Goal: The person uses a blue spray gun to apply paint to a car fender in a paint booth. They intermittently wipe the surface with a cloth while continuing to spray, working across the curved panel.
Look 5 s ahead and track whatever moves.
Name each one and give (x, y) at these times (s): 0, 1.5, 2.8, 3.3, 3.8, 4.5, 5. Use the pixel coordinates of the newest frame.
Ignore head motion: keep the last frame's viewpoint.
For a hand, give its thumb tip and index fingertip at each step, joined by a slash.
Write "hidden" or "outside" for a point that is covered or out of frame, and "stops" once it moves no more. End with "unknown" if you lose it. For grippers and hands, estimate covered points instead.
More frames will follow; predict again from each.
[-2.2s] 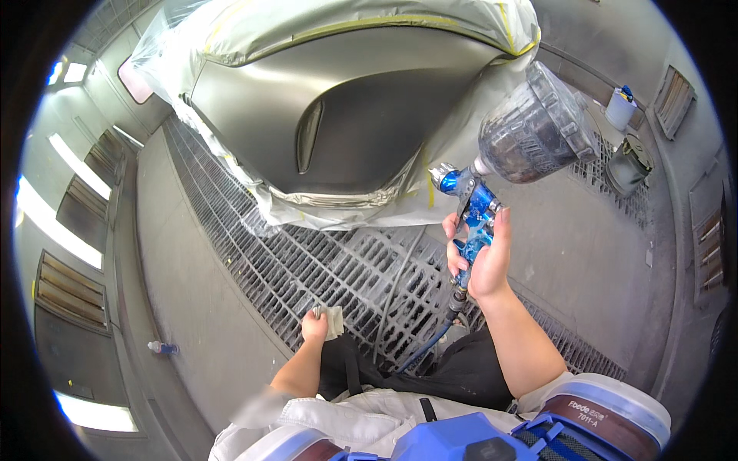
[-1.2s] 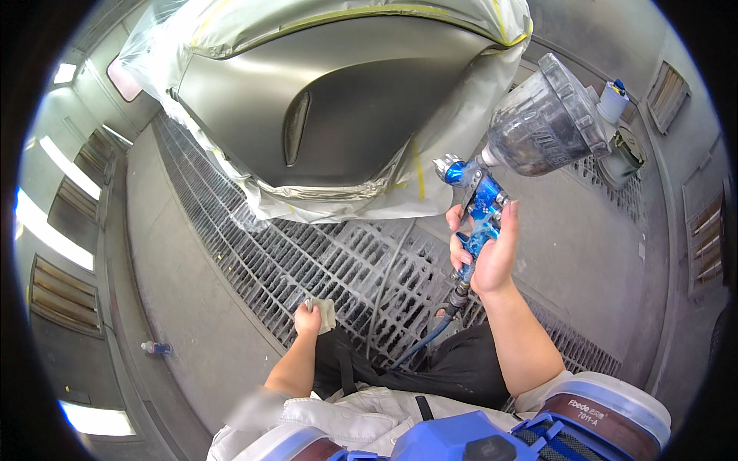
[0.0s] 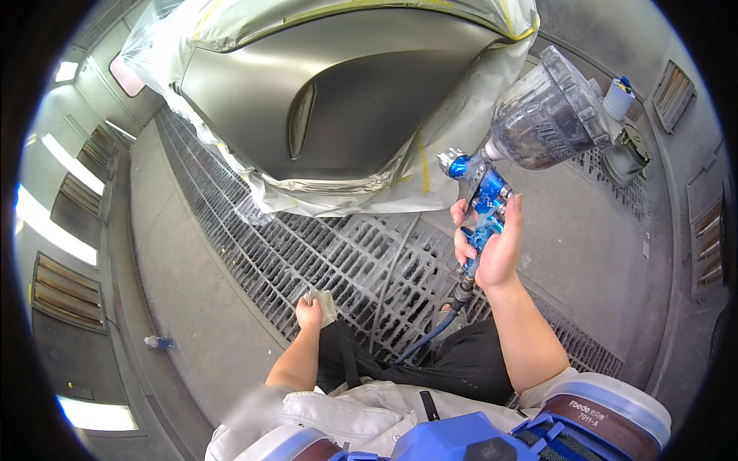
folded pale wiping cloth: (324, 305) (322, 307) (326, 306) (357, 253) (362, 234) (344, 54) (371, 146)
left hand: (314, 298)/(311, 299) (313, 299)/(310, 299) (318, 300)/(312, 297) (333, 253)/(347, 243) (334, 231)/(352, 222) (363, 83)/(359, 48) (346, 169)/(378, 145)

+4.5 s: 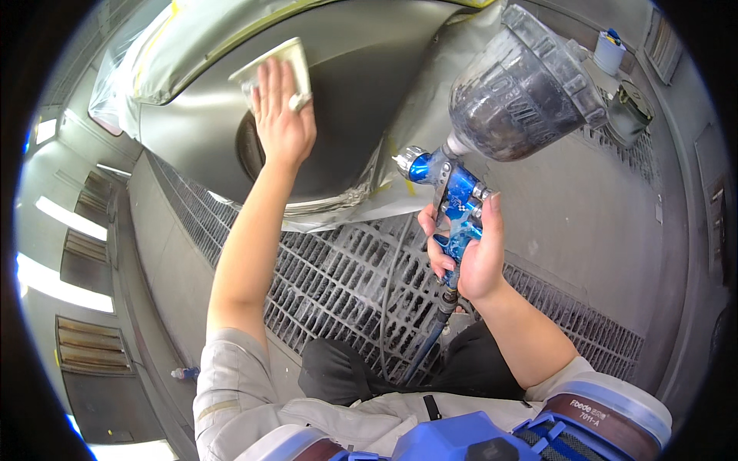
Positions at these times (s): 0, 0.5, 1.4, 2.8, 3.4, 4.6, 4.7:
blue spray gun with paint cup: (457, 179) (467, 183) (458, 189) (467, 182) (464, 183) (497, 179) (492, 183)
folded pale wiping cloth: (274, 74) (338, 157) (327, 66) (322, 179) (314, 188) (358, 29) (396, 15)
left hand: (304, 98)/(288, 63) (317, 186)/(345, 155) (338, 99)/(343, 58) (307, 200)/(340, 175) (299, 210)/(328, 185) (390, 56)/(380, 17) (422, 42)/(421, 9)
right hand: (500, 190)/(429, 217) (505, 195)/(440, 216) (495, 201)/(435, 224) (504, 192)/(441, 213) (503, 197)/(437, 214) (544, 209)/(459, 207) (543, 213)/(460, 206)

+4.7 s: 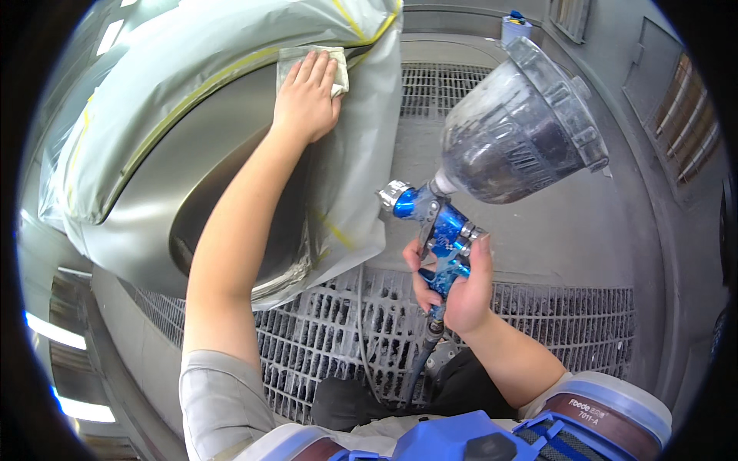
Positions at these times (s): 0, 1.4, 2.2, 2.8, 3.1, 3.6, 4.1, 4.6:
blue spray gun with paint cup: (445, 216) (432, 216) (413, 217) (405, 219) (409, 221) (407, 218) (417, 223) (421, 209)
folded pale wiping cloth: (314, 69) (265, 84) (156, 176) (144, 222) (161, 273) (289, 103) (165, 210) (326, 101)
left hand: (342, 92)/(336, 58) (267, 104)/(283, 76) (181, 187)/(166, 164) (173, 227)/(149, 210) (161, 263)/(162, 257) (319, 130)/(314, 86) (193, 229)/(178, 191) (337, 117)/(353, 75)
right hand: (501, 227)/(421, 246) (489, 230)/(410, 260) (482, 224)/(400, 269) (474, 218)/(396, 271) (481, 219)/(401, 278) (477, 218)/(398, 276) (476, 223)/(396, 271) (469, 211)/(404, 254)

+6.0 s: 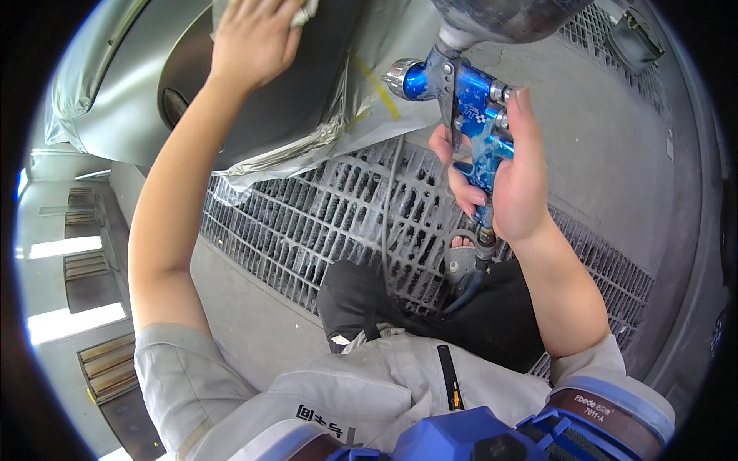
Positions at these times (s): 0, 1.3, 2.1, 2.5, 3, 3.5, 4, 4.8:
blue spray gun with paint cup: (464, 83) (450, 103) (451, 101) (444, 100) (443, 102) (442, 92) (456, 99) (450, 102)
folded pale wiping cloth: (283, 9) (256, 183) (274, 139) (153, 122) (166, 140) outside (111, 100) outside
left hand: (292, 18)/outside (231, 188)/(240, 177) (265, 130)/(265, 122) (173, 100)/(147, 107) (164, 126)/(159, 133) outside (114, 106)/(111, 90) outside
right hand: (521, 86)/(437, 116) (538, 95)/(441, 157) (536, 99)/(447, 174) (536, 97)/(434, 164) (531, 95)/(430, 164) (546, 99)/(425, 166) (543, 107)/(429, 150) (535, 112)/(425, 164)

